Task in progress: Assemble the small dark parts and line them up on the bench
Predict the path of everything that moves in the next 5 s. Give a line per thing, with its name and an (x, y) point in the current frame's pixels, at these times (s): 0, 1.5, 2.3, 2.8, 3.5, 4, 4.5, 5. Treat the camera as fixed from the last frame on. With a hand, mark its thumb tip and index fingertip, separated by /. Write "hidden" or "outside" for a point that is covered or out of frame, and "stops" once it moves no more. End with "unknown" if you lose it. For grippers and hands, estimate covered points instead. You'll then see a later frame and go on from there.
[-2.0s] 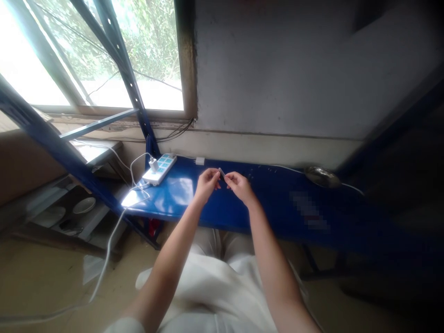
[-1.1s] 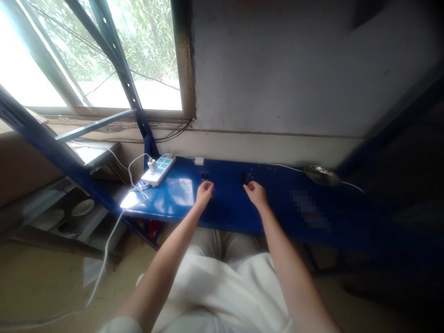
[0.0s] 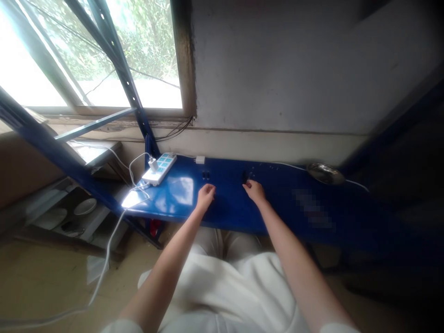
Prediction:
small dark stick-shaped part: (208, 175) (208, 175) (208, 175) (208, 175) (227, 156) (227, 168) (226, 171) (228, 175)
left hand: (214, 189)/(215, 189) (216, 191)/(219, 190) (210, 169)/(211, 165) (207, 173)/(209, 172) (221, 157)/(223, 154) (228, 170)/(229, 165) (229, 171)/(230, 172) (230, 168)/(228, 181)
right hand: (244, 185)/(244, 187) (251, 187)/(253, 186) (230, 182)/(228, 181) (229, 182)/(227, 181) (239, 168)/(238, 169) (246, 165)/(241, 179) unknown

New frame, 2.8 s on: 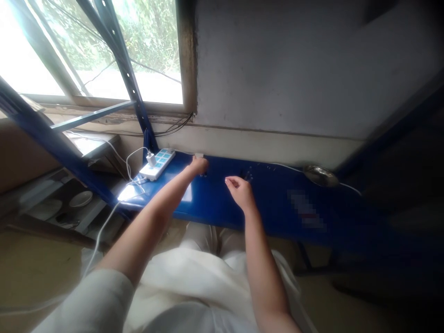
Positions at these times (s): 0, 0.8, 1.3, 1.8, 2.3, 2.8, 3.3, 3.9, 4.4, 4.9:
small dark stick-shaped part: (206, 172) (225, 154) (224, 166) (223, 169) (225, 172) (229, 172) (223, 172) (219, 169) (224, 172) (230, 174)
small clear plastic cap: (206, 176) hidden hidden hidden hidden hidden (233, 173) (228, 172) (225, 167) (235, 174)
left hand: (204, 171)/(207, 170) (219, 155)/(221, 152) (225, 168)/(227, 163) (226, 169)/(227, 170) (227, 166)/(224, 178) (230, 171)/(230, 169) (222, 165)/(221, 179) (218, 163)/(218, 168) (227, 170)/(227, 172) (230, 175)/(235, 175)
right hand: (226, 180)/(224, 179) (236, 167)/(235, 167) (243, 163)/(238, 178) unknown

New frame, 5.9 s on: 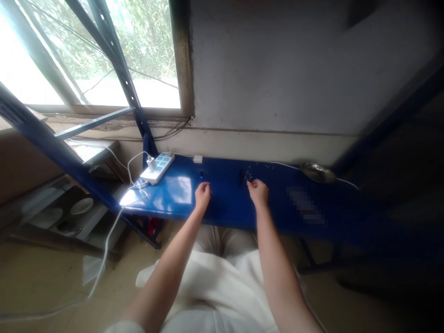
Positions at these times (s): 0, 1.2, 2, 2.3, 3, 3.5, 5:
small dark stick-shaped part: (201, 173) (201, 173) (201, 173) (202, 172) (221, 171) (222, 176) (219, 179)
small clear plastic cap: (201, 178) (201, 178) (201, 178) (209, 176) (226, 171) (228, 175) (223, 178)
right hand: (249, 183)/(249, 185) (248, 189)/(248, 189) (246, 191)/(250, 188) (250, 184)/(253, 182) (237, 169)/(235, 176) (231, 171)/(231, 182) (223, 178)/(223, 178)

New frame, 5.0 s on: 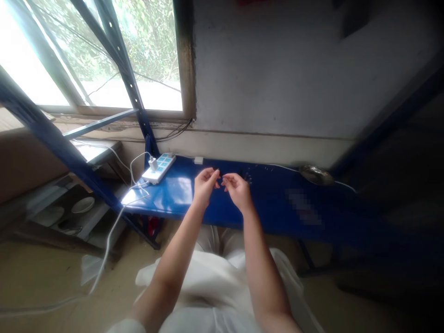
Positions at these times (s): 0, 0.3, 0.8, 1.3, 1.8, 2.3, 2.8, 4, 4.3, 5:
small dark stick-shaped part: (219, 178) (211, 175) (227, 174) (242, 189) (241, 189) (240, 190) (239, 191) (220, 170) (218, 171) (220, 175)
small clear plastic cap: (223, 179) (221, 175) (239, 166) (250, 189) (248, 191) (247, 192) (248, 194) (231, 172) (229, 171) (223, 178)
left hand: (219, 171)/(217, 171) (213, 169)/(210, 171) (229, 172)/(225, 173) (244, 191)/(241, 189) (241, 194)/(240, 192) (240, 194)/(237, 193) (238, 195)/(241, 185) (221, 171)/(219, 170) (219, 172)/(217, 170) (220, 172)/(222, 170)
right hand: (223, 178)/(223, 178) (225, 180)/(226, 180) (238, 173)/(239, 174) (251, 191)/(253, 191) (248, 194)/(248, 194) (247, 195)/(247, 195) (247, 195)/(248, 194) (231, 178)/(231, 179) (229, 178)/(230, 179) (226, 179)/(225, 181)

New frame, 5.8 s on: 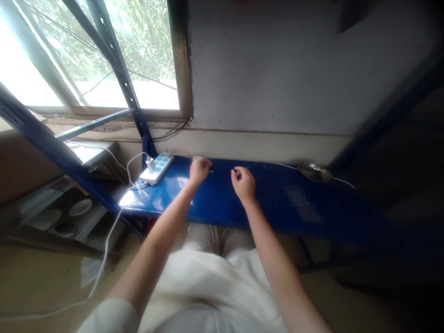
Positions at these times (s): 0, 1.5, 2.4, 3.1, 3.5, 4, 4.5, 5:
small dark stick-shaped part: hidden (240, 182) (240, 182) (240, 182) (237, 183) (228, 181) (217, 174) (213, 172)
small clear plastic cap: hidden hidden hidden hidden hidden (243, 186) (227, 176) (222, 174)
small dark stick-shaped part: (210, 166) (200, 175) stops
small clear plastic cap: (211, 171) hidden hidden (198, 178) stops
left hand: (210, 165)/(211, 166) (201, 178)/(200, 177) (202, 176)/(199, 171) (236, 191)/(240, 183) (236, 187)/(237, 187) (228, 181)/(228, 181) (217, 175)/(217, 175) (213, 173)/(212, 172)
right hand: (234, 172)/(233, 170) (256, 186)/(255, 183) (247, 190)/(249, 189) (247, 189)/(248, 189) (247, 189)/(248, 189) (242, 187)/(241, 189) (227, 179)/(227, 182) (222, 179)/(221, 181)

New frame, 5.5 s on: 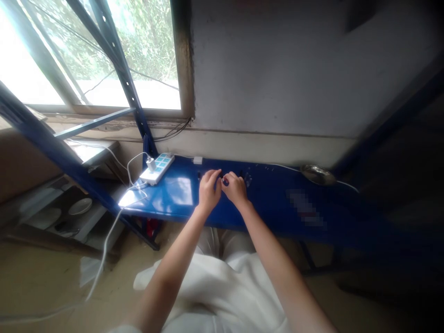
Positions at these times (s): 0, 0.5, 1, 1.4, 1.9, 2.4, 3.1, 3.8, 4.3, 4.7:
small dark stick-shaped part: (220, 176) (220, 176) (220, 176) (220, 175) (223, 177) (223, 175) (221, 174) (204, 173) stops
small clear plastic cap: (222, 179) hidden hidden hidden hidden (224, 180) (222, 179) (204, 178) stops
left hand: (220, 180)/(222, 170) (218, 183)/(221, 169) (216, 182)/(221, 172) (214, 181)/(221, 175) (223, 177)/(220, 178) (221, 175)/(223, 176) (216, 172)/(219, 173) (203, 171)/(205, 172) stops
right hand: (223, 180)/(223, 183) (224, 180)/(224, 182) (224, 181)/(225, 183) (224, 183)/(225, 185) (227, 185)/(226, 187) (227, 185)/(225, 186) (228, 188)/(226, 186) stops

